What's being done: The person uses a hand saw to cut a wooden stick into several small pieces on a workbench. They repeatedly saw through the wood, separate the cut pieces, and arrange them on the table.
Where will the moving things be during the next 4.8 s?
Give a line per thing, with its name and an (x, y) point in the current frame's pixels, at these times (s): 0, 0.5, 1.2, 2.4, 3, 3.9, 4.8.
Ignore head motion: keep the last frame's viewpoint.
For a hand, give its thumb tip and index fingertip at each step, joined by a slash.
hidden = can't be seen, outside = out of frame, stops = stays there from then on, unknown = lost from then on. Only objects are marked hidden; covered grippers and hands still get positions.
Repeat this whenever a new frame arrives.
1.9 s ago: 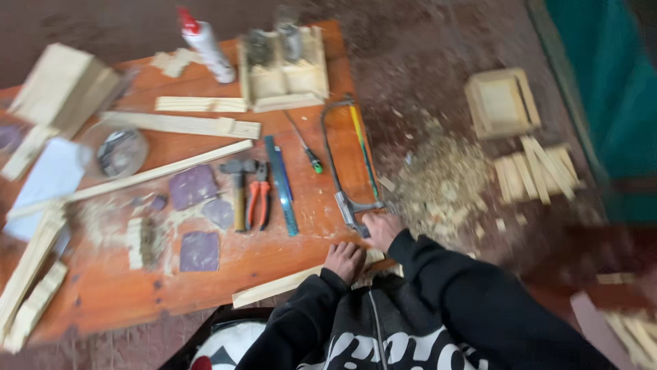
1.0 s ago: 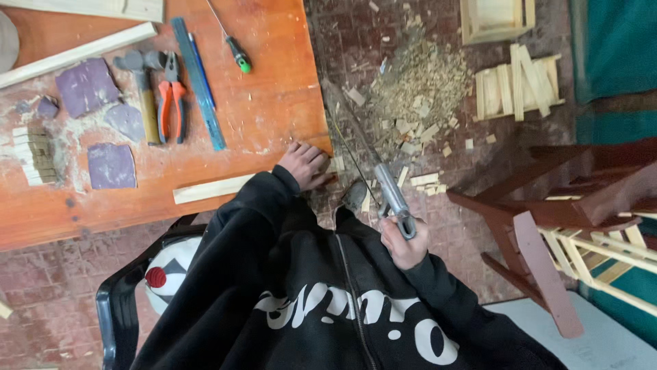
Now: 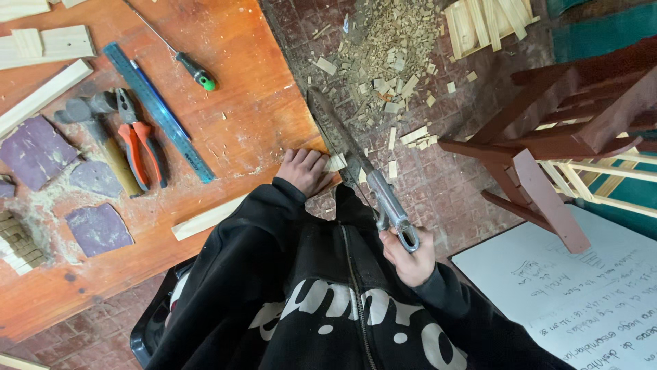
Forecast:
hacksaw with gray metal handle: (361, 166) (358, 167) (355, 169) (353, 172) (361, 173) (352, 156) (344, 154)
right hand: (385, 232)/(389, 249) (374, 234)/(381, 256) (374, 237)/(379, 259) (367, 237)/(386, 259) (375, 241)/(391, 262) (364, 213)/(373, 231) (357, 209)/(367, 229)

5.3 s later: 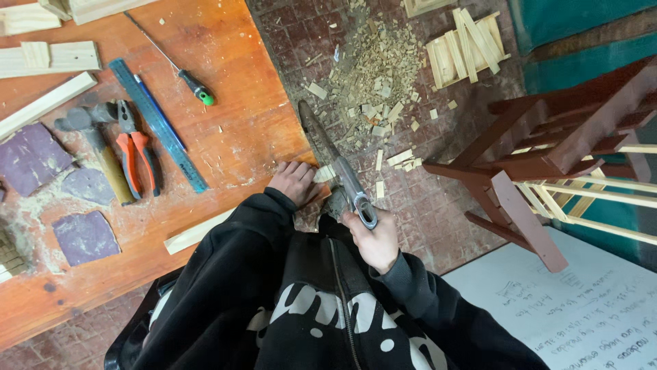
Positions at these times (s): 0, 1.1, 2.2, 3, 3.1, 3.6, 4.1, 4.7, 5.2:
hacksaw with gray metal handle: (338, 162) (339, 162) (341, 162) (334, 157) (333, 155) (334, 158) (337, 160) (332, 151) (333, 149)
right hand: (350, 215)/(358, 232) (358, 214)/(359, 205) (356, 208)/(362, 223) (348, 201)/(357, 212) (346, 198)/(355, 208) (353, 204)/(360, 216) (354, 207)/(360, 220) (345, 195)/(348, 221) (346, 201)/(356, 217)

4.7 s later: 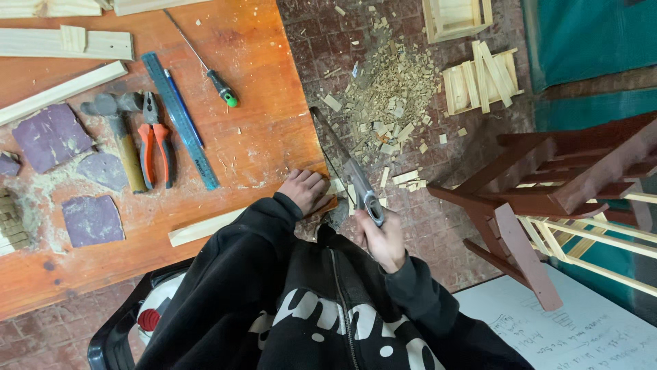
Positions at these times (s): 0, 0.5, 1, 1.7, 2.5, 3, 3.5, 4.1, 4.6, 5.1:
hacksaw with gray metal handle: (350, 165) (350, 163) (349, 160) (350, 163) (354, 183) (341, 157) (346, 165) (335, 146) (352, 178) (338, 146)
right hand: (357, 209)/(358, 236) (357, 216)/(366, 232) (358, 214)/(360, 226) (356, 219)/(360, 232) (365, 247)/(368, 263) (347, 210)/(347, 222) (353, 221)/(354, 231) (340, 193)/(343, 204) (362, 245)/(370, 262) (343, 187)/(344, 195)

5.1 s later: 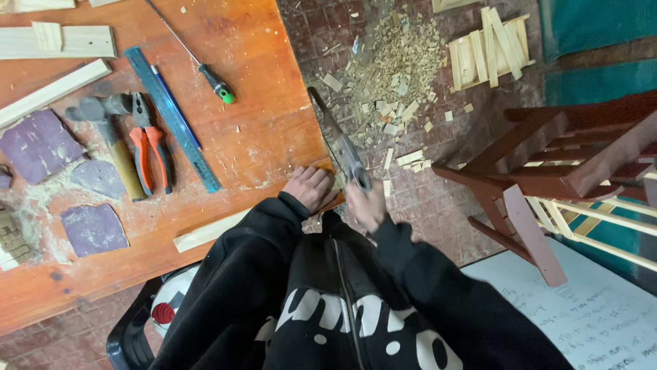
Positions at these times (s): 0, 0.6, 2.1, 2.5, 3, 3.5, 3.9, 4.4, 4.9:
hacksaw with gray metal handle: (343, 144) (362, 181) (343, 145) (366, 189) (343, 148) (364, 181) (352, 154) (360, 175) (348, 153)
right hand: (349, 187)/(351, 196) (371, 246)/(374, 254) (345, 177)/(353, 192) (371, 250)/(372, 258) (346, 180)/(352, 189) (367, 241)/(368, 248) (355, 200)/(358, 215) (362, 229)/(365, 237) (350, 199)/(354, 210)

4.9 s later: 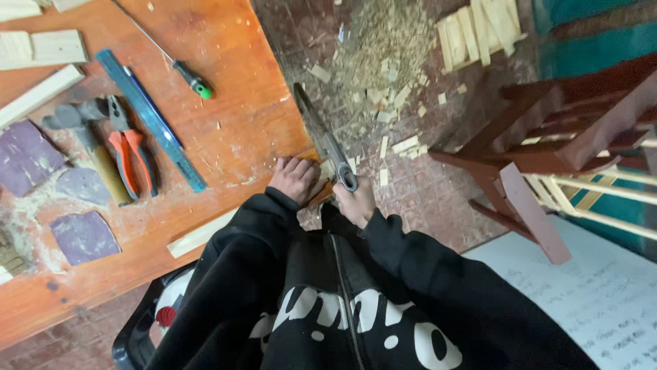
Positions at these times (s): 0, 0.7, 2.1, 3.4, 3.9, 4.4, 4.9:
hacksaw with gray metal handle: (326, 140) (346, 174) (242, 115) (241, 90) stops
long pale wooden stick: (232, 216) (230, 222) (223, 227) (242, 221) stops
left hand: (325, 180)/(310, 175) (323, 178)/(314, 169) (289, 210)/(278, 202) (327, 192)/(326, 183) stops
right hand: (336, 187)/(340, 198) (357, 229)/(362, 244) (276, 193)/(282, 179) (329, 167)/(329, 169) (328, 167)/(331, 162) (339, 168)/(339, 163) (335, 172)/(333, 173)

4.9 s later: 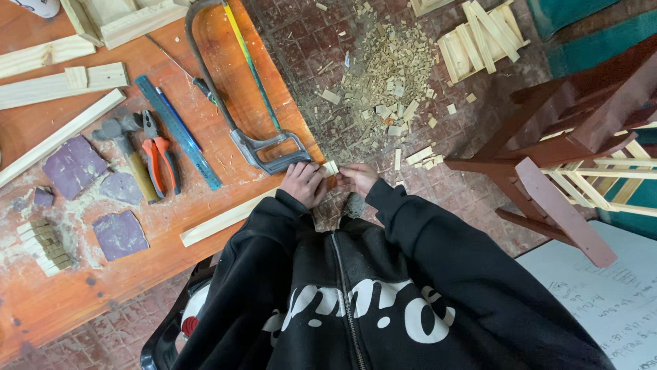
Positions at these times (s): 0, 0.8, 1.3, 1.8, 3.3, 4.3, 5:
long pale wooden stick: (251, 208) (249, 207) (249, 207) (249, 207) (250, 207) (250, 207) (232, 213)
small cut wooden piece: (334, 166) (334, 167) (333, 167) (333, 167) (349, 157) (345, 158) (287, 188)
left hand: (325, 180)/(323, 173) (325, 181)/(324, 173) (324, 180)/(324, 171) (323, 179)/(323, 172) (326, 180)/(324, 169) (320, 175)/(315, 164) (294, 191)/(289, 189)
right hand: (339, 168)/(337, 170) (338, 171)/(335, 170) (335, 174)/(333, 168) (336, 175)/(335, 168) (348, 160)/(347, 164) (346, 169)/(348, 155) (296, 188)/(293, 181)

